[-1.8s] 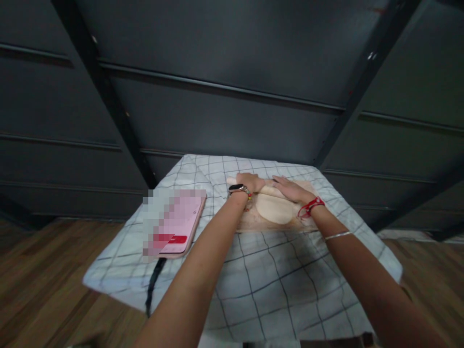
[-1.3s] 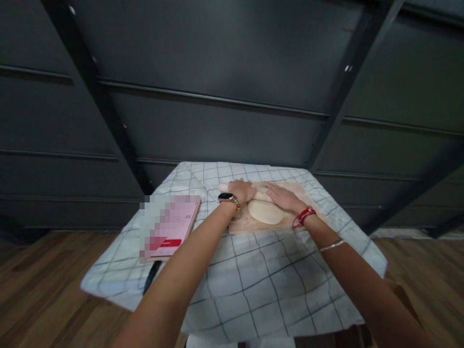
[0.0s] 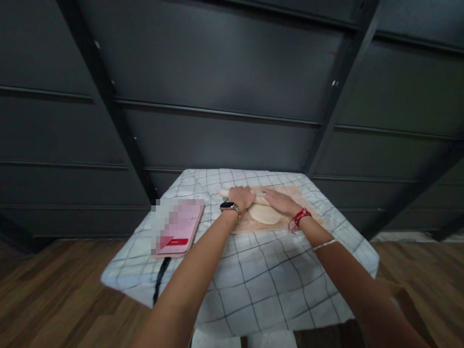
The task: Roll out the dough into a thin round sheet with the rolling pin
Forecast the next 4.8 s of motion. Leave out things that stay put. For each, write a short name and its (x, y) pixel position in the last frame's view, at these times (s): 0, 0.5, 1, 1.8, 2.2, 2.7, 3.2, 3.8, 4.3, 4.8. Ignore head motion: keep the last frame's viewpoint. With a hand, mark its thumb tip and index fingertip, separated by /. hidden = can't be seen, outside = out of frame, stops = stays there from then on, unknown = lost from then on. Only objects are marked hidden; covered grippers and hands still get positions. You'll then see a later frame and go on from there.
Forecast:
right hand: (263, 196)/(259, 191) (264, 184)/(262, 181) (261, 191)/(258, 188) (264, 188)/(260, 184) (263, 189)/(259, 184) (263, 189)/(260, 185) (264, 194)/(259, 191) (263, 191)/(259, 189) (264, 192)/(259, 188) (264, 188)/(262, 186)

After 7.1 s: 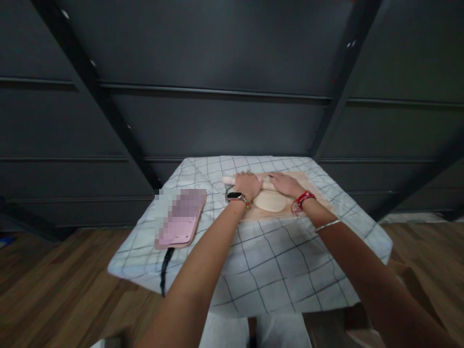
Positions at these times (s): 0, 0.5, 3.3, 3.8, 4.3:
right hand: (269, 177)/(266, 175) (272, 168)/(271, 164) (269, 168)/(268, 172) unknown

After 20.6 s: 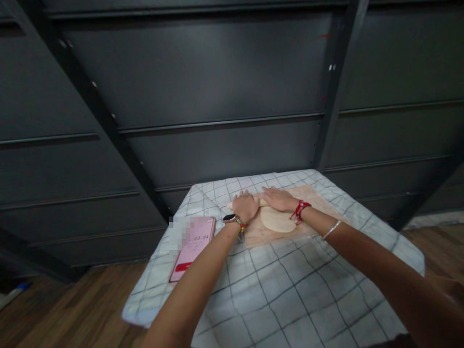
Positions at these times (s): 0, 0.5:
wooden rolling pin: (262, 203) (268, 211)
right hand: (263, 201)/(263, 193) (277, 203)/(272, 201)

